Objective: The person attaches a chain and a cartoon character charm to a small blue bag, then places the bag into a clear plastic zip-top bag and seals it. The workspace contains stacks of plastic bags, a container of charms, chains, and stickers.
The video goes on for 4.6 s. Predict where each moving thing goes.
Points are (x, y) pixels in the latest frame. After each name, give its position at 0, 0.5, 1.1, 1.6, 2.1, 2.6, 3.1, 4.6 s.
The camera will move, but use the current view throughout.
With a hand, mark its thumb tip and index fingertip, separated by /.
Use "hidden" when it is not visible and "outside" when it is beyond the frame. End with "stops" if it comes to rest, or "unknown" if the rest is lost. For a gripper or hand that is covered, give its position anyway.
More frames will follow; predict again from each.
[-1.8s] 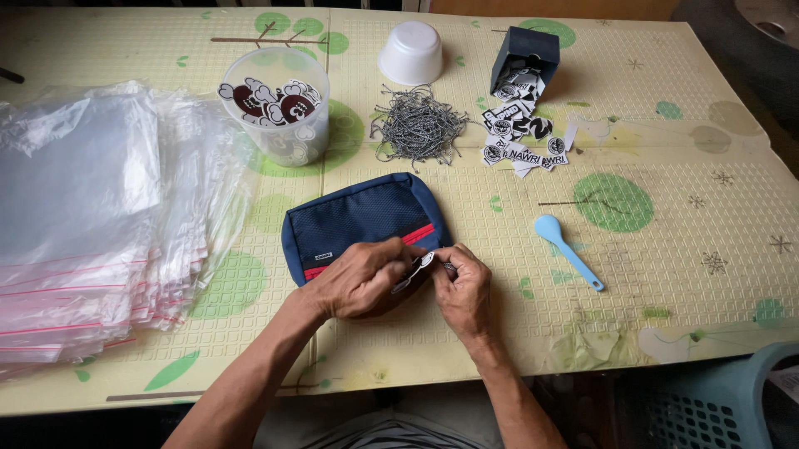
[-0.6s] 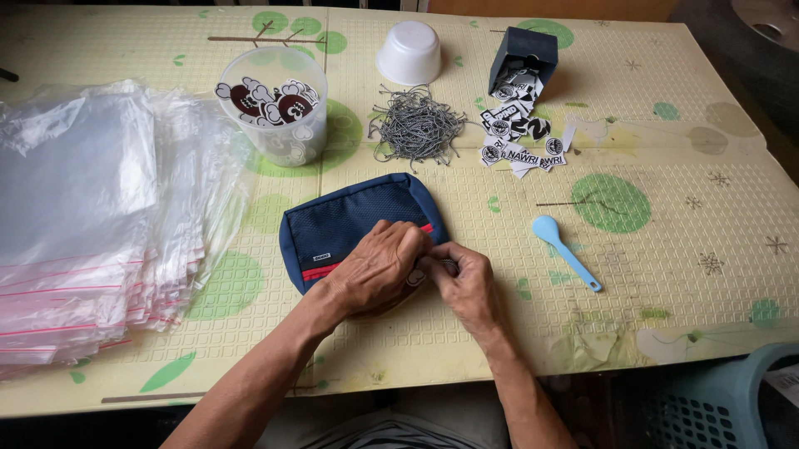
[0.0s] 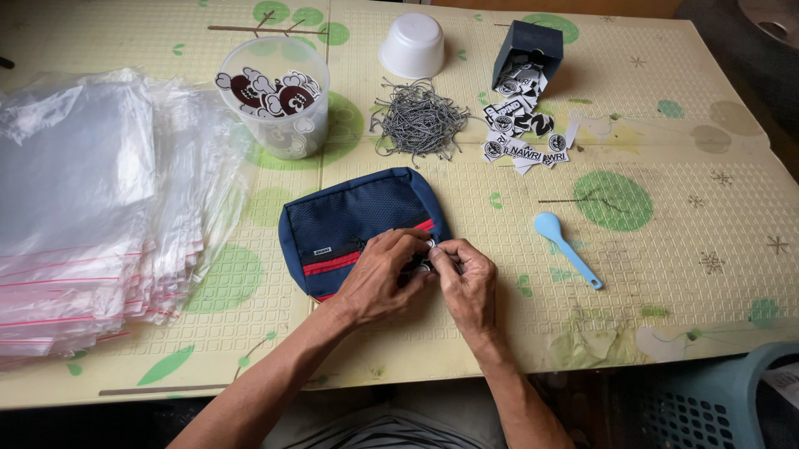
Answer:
left hand: (430, 279)/(427, 251) (423, 265)/(425, 258) (423, 254)/(422, 255) (423, 255)/(423, 253) (419, 254)/(419, 255) (419, 253)/(418, 257) (418, 254)/(418, 258) (411, 255)/(425, 252)
right hand: (437, 251)/(430, 257) (444, 254)/(439, 248) (447, 275)/(439, 261) (440, 257)/(441, 260) (448, 248)/(444, 236) (453, 244)/(446, 248) (440, 245)/(435, 246) (440, 253)/(436, 257)

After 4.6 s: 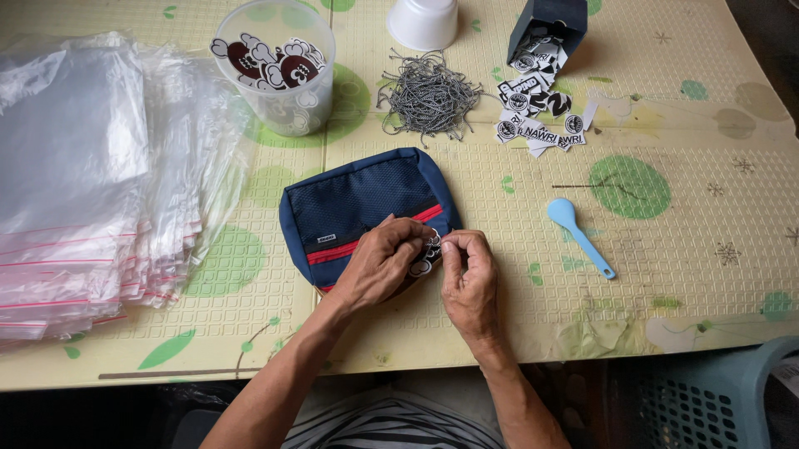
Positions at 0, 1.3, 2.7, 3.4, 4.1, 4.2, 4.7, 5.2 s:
thin gray chain: (441, 244) (454, 250) (448, 284) (436, 300) (434, 288) (435, 284) (441, 262) (451, 276)
left hand: (421, 241)/(435, 238) (429, 235)/(442, 222) (431, 265)/(428, 235) (429, 265)/(430, 238) (434, 259)/(428, 232) (434, 260)/(428, 232) (431, 261)/(425, 234) (429, 268)/(429, 248)
right hand: (450, 239)/(446, 244) (457, 247)/(454, 247) (462, 262)/(457, 258) (439, 270)/(425, 270) (444, 262)/(433, 266) (445, 260)/(439, 261) (450, 255)/(442, 256) (448, 258)/(438, 267)

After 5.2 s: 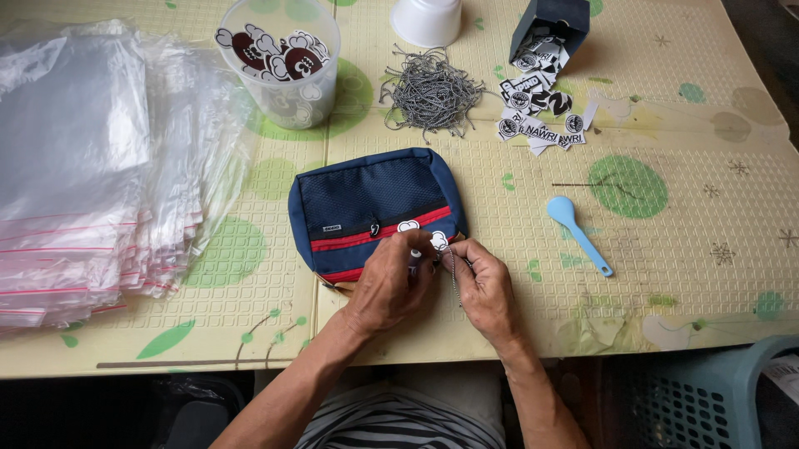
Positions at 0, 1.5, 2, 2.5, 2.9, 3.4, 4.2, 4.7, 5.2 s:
navy pouch with red stripes: (376, 221) (377, 221) (377, 221) (377, 218) (402, 213) (406, 221) stops
thin gray chain: (453, 268) (446, 245) (447, 245) (452, 277) stops
white NAWRI sticker: (542, 132) (542, 132) (542, 132) (542, 132) (557, 129) (571, 117) (449, 192) (432, 191) (409, 207)
light blue brush: (577, 232) (577, 232) (577, 232) (577, 232) (581, 232) (597, 212) stops
left hand: (430, 262)/(430, 242) (413, 261)/(419, 253) (415, 268)/(419, 261) (421, 276)/(407, 223) (391, 280)/(379, 209) (437, 211)/(418, 166) (439, 181)/(440, 177) (429, 215)/(407, 172) (393, 189)/(388, 181)
right hand: (449, 253)/(438, 262) (459, 256)/(455, 269) (455, 264)/(454, 278) (477, 226)/(471, 237) (567, 136)/(574, 122) (582, 123)/(575, 122) (463, 172)/(464, 171) (445, 186)/(432, 169) (418, 224)/(423, 179)

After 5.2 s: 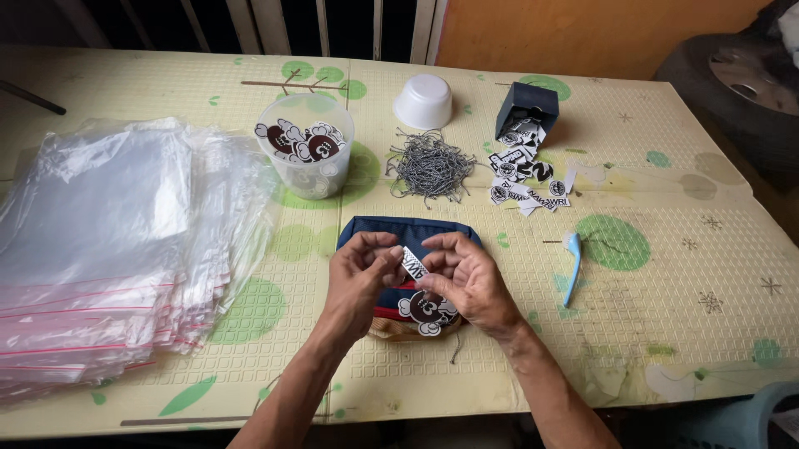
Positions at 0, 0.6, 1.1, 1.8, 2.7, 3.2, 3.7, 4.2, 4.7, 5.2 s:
navy pouch with red stripes: (412, 276) (410, 277) (399, 274) (498, 284) (501, 290) (510, 299) (510, 316) (477, 289) (469, 281) (463, 282)
cartoon character charm tag: (427, 307) (427, 307) (427, 307) (517, 320) (522, 326) (534, 331) (557, 331) (499, 312) (491, 299) (482, 303)
thin gray chain: (457, 339) (457, 339) (457, 339) (556, 314) (558, 351) (575, 357) (557, 346) (540, 336) (533, 327) (521, 333)
white NAWRI sticker: (413, 264) (397, 257) (377, 262) (474, 273) (481, 277) (490, 281) (491, 291) (455, 271) (450, 262) (445, 264)
clear zip-top bag: hidden hidden hidden (85, 242) (332, 278) (343, 271) (337, 275) (333, 275) (326, 274) (324, 276)
left hand: (399, 248)/(394, 242) (365, 264)/(355, 251) (253, 257)/(236, 245) (139, 244)/(123, 265) (359, 283)/(367, 270) (368, 266)/(374, 256) (397, 277)/(393, 272) (379, 290)/(385, 265) (390, 312)/(390, 307) (406, 342)/(383, 313)
right hand: (421, 279)/(425, 240) (412, 250)/(400, 251) (452, 258)/(473, 230) (554, 278)/(564, 260) (547, 286)/(563, 267) (568, 287)/(567, 265) (563, 284)/(553, 266) (525, 269)/(529, 252) (522, 268)/(525, 244) (518, 269)/(519, 250)

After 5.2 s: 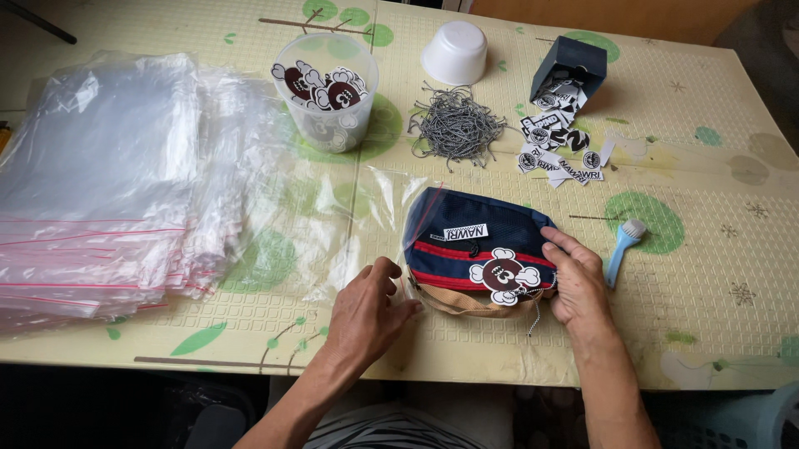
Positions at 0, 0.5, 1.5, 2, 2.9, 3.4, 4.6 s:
cartoon character charm tag: (503, 276) (498, 281) (476, 271) stops
thin gray chain: (537, 309) (531, 318) (518, 316) stops
left hand: (420, 308)/(398, 277) (389, 288)/(388, 279) (377, 279)/(365, 271) (382, 285)/(370, 274) (398, 305)/(395, 297) (396, 305)/(394, 296) (407, 322)/(416, 302)
right hand: (543, 244)/(546, 223) (534, 247)/(542, 226) (400, 292)/(401, 287) (401, 308)/(411, 304) (472, 304)/(465, 303) (456, 290)/(456, 297) (425, 286)/(405, 276)

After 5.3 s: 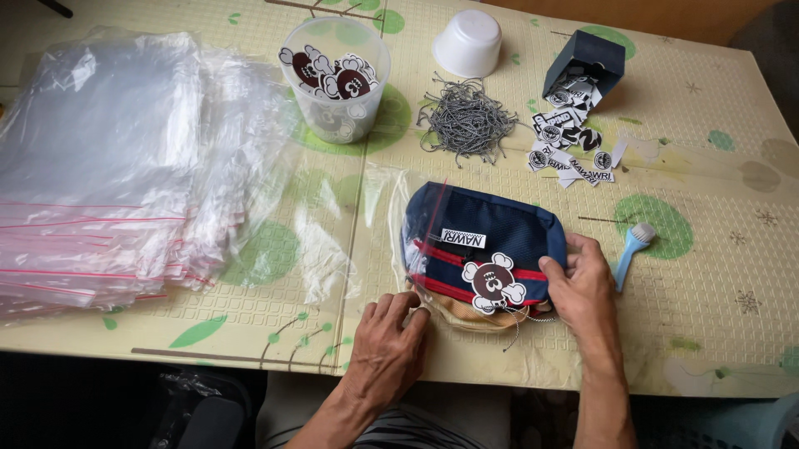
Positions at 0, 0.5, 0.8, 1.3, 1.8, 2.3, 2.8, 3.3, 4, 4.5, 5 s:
navy pouch with red stripes: (483, 253) (424, 234) (415, 237) (395, 236) (392, 236) (386, 239) (326, 228) (397, 230) (370, 215) (371, 220) (381, 223)
cartoon character charm tag: (492, 282) (436, 263) (429, 268) (418, 272) (416, 277) (405, 285) (326, 263) (398, 265) (376, 243) (381, 247) (404, 246)
thin gray chain: (519, 322) (459, 300) (449, 302) (430, 302) (425, 304) hidden hidden hidden hidden hidden hidden
white NAWRI sticker: (463, 238) (406, 221) (396, 221) (379, 220) (361, 219) (363, 223) (311, 213) (384, 219) (354, 204) (356, 204) (365, 208)
clear zip-top bag: (353, 242) (333, 242) (329, 243) (330, 241) (328, 241) (333, 242) (331, 232) (400, 238) (394, 245) (392, 242) (401, 241)
left hand: (415, 322)/(418, 321) (431, 305)/(418, 292) (437, 231)/(406, 214) (426, 236)/(407, 209) (415, 230)/(400, 219) (426, 195)/(413, 202) (430, 208)/(430, 200) (521, 230)/(517, 226) (427, 321)/(426, 253) (471, 338)/(462, 342) (407, 284)/(385, 233)
right hand: (546, 258)/(563, 237) (493, 236)/(506, 215) (482, 240)/(495, 212) (465, 243)/(480, 224) (460, 245)/(475, 223) (458, 247)/(470, 227) (419, 228)/(424, 216) (504, 238)/(498, 252) (497, 260)/(504, 249) (501, 208)/(505, 210) (517, 172)/(514, 180)

